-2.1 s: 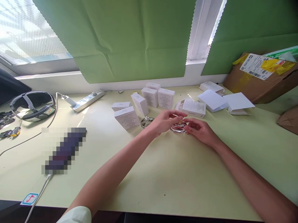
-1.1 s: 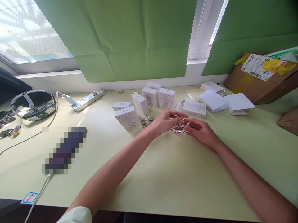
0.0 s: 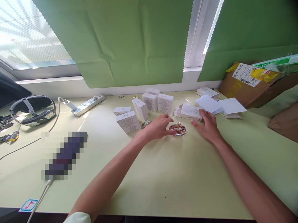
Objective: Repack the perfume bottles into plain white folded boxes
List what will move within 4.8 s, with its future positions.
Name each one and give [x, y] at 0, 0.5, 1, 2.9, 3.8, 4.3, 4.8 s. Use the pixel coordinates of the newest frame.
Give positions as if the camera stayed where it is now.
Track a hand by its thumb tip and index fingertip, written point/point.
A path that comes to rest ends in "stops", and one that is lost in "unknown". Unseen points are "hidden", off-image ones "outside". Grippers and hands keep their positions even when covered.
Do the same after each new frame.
pink glass perfume bottle: [177, 129] [177, 129] [166, 107] [169, 135] [164, 131] stops
white printed perfume box: [191, 112] [188, 114] [191, 116] [190, 129] [190, 129] [190, 128] [198, 135]
plain white folded cardboard insert: [209, 104] [209, 104] [209, 104] [207, 105] [196, 104] [200, 108] [208, 107]
left hand: [179, 132]/[175, 123] [180, 131]/[175, 129] [168, 108]/[164, 109] [166, 137]/[166, 133] [166, 126]/[163, 108] [207, 155]/[199, 134] [205, 151]/[191, 123]
right hand: [193, 121]/[198, 110] [191, 122]/[201, 108] [203, 113]/[194, 112] [212, 109]/[219, 107] [207, 113]/[209, 114] [206, 117]/[203, 109] [208, 115]/[206, 109]

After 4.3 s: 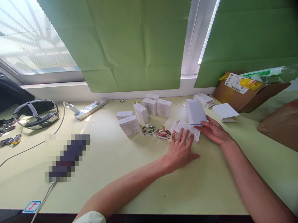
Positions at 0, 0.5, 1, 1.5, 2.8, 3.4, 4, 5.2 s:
white printed perfume box: [188, 131] [196, 138] [207, 149] [203, 152] [189, 132] [191, 136] [189, 136] [187, 137]
plain white folded cardboard insert: [196, 113] [203, 112] [201, 115] [212, 112] [221, 114] [219, 110] [206, 118] [192, 119]
left hand: [203, 156]/[196, 136] [201, 153]/[188, 126] [207, 157]/[204, 135] [206, 159]/[198, 137] [187, 138]/[201, 125] [193, 133]/[202, 132] [188, 128]/[190, 120] [188, 118]/[185, 115]
right hand: [202, 121]/[199, 114] [204, 119]/[202, 114] [201, 119]/[203, 114] [208, 115]/[209, 109] [234, 117]/[213, 106] [218, 119]/[216, 109] [202, 124]/[200, 117] [196, 128]/[194, 119]

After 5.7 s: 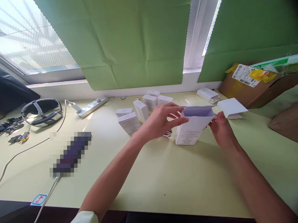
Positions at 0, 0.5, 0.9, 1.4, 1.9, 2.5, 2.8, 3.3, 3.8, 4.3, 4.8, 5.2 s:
plain white folded cardboard insert: [197, 118] [196, 120] [189, 121] [190, 124] [194, 125] [194, 126] [194, 126] [196, 123] [192, 125] [192, 125] [191, 125] [194, 120]
left hand: [188, 120]/[191, 115] [187, 122]/[190, 116] [185, 124]/[184, 118] [189, 126]/[188, 121] [193, 128]/[191, 123] [192, 129]/[190, 124] [191, 130]/[190, 124] [188, 122]/[194, 121] [181, 124]/[196, 123] [185, 120]/[193, 115] [186, 121]/[185, 124] [188, 118]/[189, 119]

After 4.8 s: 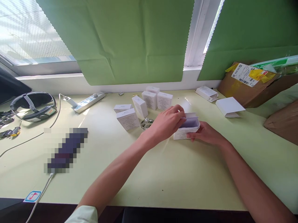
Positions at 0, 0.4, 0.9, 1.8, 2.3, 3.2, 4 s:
plain white folded cardboard insert: [190, 123] [193, 118] [193, 120] [194, 122] [193, 120] [187, 123] [187, 118]
left hand: [185, 119]/[184, 121] [188, 115]/[189, 116] [190, 121]/[191, 121] [195, 125]/[193, 123] [192, 123]/[192, 122] [184, 120]/[186, 114] [177, 115]/[185, 112]
right hand: [187, 136]/[185, 129] [186, 136]/[185, 131] [187, 135]/[185, 129] [194, 124]/[186, 125] [192, 123]/[186, 123] [194, 122]/[188, 120] [200, 113]/[194, 110]

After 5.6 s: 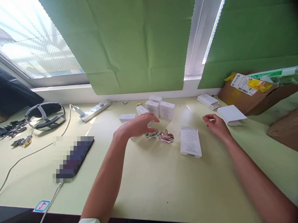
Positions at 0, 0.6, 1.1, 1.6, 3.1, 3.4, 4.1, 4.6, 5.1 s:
gold perfume cap: [139, 104] [139, 104] [139, 104] [139, 104] [162, 122] [172, 119] [169, 127] [166, 131] [167, 131]
left hand: [157, 129]/[158, 123] [127, 95]/[127, 95] [138, 108]/[138, 106] [139, 108]/[143, 104] [167, 129]/[161, 131] [163, 136]/[162, 127] [165, 140]/[162, 140] [160, 134]/[162, 132] [169, 126]/[167, 131]
right hand: [202, 118]/[203, 118] [173, 85]/[175, 85] [211, 51]/[207, 54] [232, 27]/[216, 41] [165, 133]/[161, 127] [172, 123]/[166, 114] [170, 128]/[170, 127] [168, 133]/[166, 131] [177, 131]/[173, 125]

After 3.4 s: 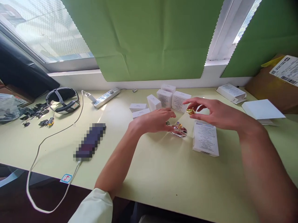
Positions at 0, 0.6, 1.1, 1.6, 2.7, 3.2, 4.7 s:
pink glass perfume bottle: [178, 131] [179, 131] [180, 133] [180, 133] [180, 133] [188, 121] [208, 109]
white printed perfume box: [205, 138] [205, 138] [205, 138] [205, 138] [205, 138] [205, 138] [197, 128]
gold perfume cap: [190, 111] [186, 121] [182, 125] [182, 125] [182, 129] [193, 113] [227, 97]
left hand: [176, 130]/[175, 120] [177, 133]/[174, 133] [173, 126]/[174, 124] [186, 120]/[182, 124] [188, 122]/[181, 126] [194, 107]/[191, 105] [195, 124]/[195, 123]
right hand: [189, 116]/[182, 105] [187, 123]/[186, 120] [184, 127]/[181, 124] [194, 126]/[188, 118] unknown

